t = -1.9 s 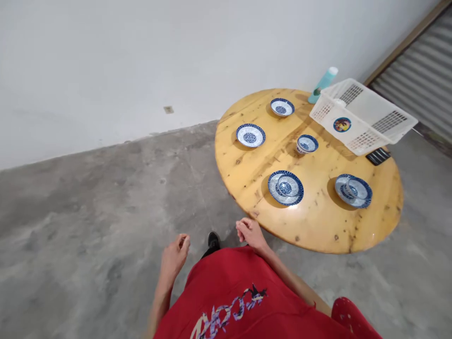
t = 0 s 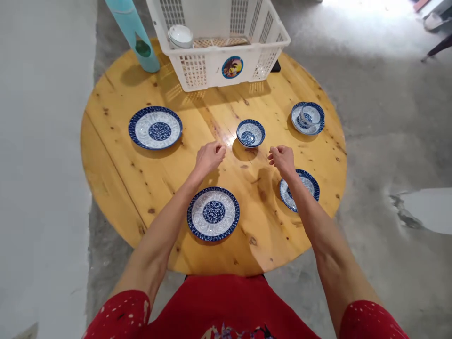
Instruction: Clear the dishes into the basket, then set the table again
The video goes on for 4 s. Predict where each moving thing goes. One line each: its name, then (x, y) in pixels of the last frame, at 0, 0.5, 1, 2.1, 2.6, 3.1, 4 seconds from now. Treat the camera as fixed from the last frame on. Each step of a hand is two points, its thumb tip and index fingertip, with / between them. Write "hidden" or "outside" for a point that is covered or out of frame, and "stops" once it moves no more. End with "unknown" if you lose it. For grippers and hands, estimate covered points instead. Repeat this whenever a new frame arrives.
blue and white patterned bowl: (250, 134) (251, 131) (246, 162) (213, 213) stops
left hand: (224, 148)/(224, 156) (240, 127)/(234, 137) (224, 158)/(221, 170) (202, 210)/(206, 210) (201, 212)/(204, 211) (199, 195)/(193, 201) (186, 199)/(183, 209)
right hand: (271, 150)/(270, 155) (261, 137)/(261, 144) unknown

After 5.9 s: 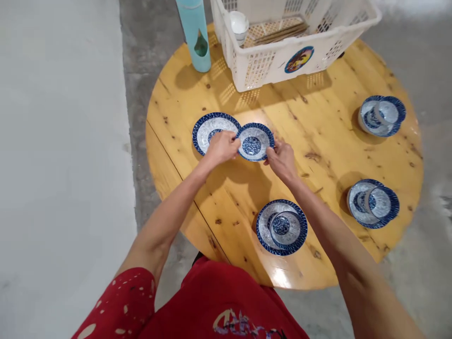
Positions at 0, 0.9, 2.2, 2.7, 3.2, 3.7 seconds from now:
blue and white patterned bowl: (254, 142) (219, 135) (218, 129) stops
left hand: (237, 142)/(237, 150) (202, 131)/(205, 134) (225, 241)/(222, 235) (304, 276)/(299, 269) (325, 279)/(318, 274) (422, 323)/(404, 314)

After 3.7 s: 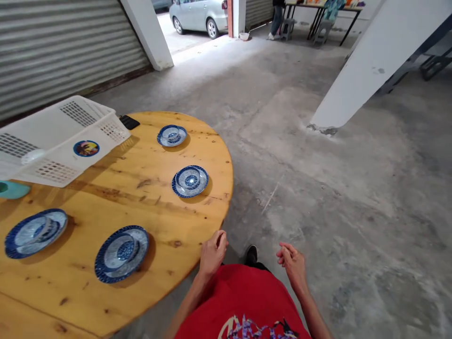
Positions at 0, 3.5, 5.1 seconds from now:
left hand: (224, 235)/(227, 237) (156, 94)/(159, 97) unknown
right hand: (281, 246)/(278, 244) (178, 93)/(182, 94) (31, 144)/(29, 145)

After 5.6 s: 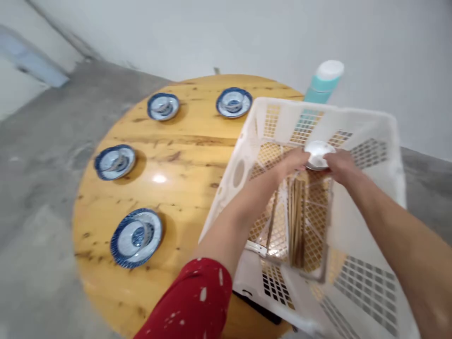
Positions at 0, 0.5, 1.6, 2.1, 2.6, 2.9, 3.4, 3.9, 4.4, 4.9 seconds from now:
small white dish: (316, 146) (314, 133) (174, 160) (173, 154) stops
stack of small white dishes: (314, 151) (314, 139) (178, 162) (178, 156) stops

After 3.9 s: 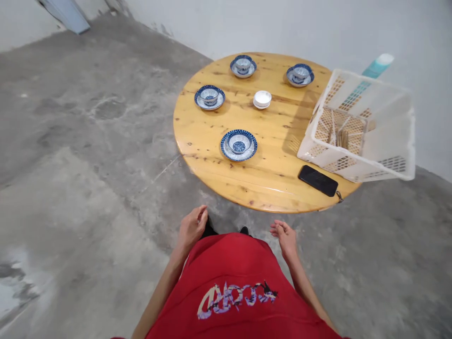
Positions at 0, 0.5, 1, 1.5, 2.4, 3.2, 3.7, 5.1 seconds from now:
small white dish: (262, 98) (262, 98) (262, 98) (262, 98) (262, 98) (264, 101) hidden (266, 161)
left hand: (206, 214)/(208, 209) (138, 202)/(144, 199) (152, 173)/(159, 172) (165, 142)/(170, 143) (198, 126)/(202, 131) (209, 122)/(211, 126) (223, 123)/(224, 127) (216, 126)/(218, 131)
right hand: (275, 224)/(274, 224) (206, 198)/(210, 200) (209, 183)/(211, 183) (213, 174)/(213, 177) (252, 112)/(251, 115) (265, 110)/(263, 110) unknown

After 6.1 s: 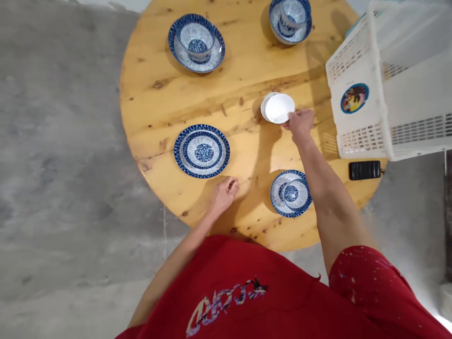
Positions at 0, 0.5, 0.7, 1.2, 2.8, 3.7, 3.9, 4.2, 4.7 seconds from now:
small white dish: (280, 107) (240, 177) (237, 181) stops
left hand: (237, 183)/(239, 183) (233, 190)/(233, 194) (231, 190)/(232, 196) (224, 191)/(225, 199) unknown
right hand: (291, 110)/(285, 119) (251, 178)/(254, 180) (247, 181)/(250, 184) (252, 174)/(253, 179) (256, 180)/(257, 179) (202, 266)/(204, 258) (182, 287)/(186, 276) (179, 301)/(184, 289) (80, 248)/(97, 239)

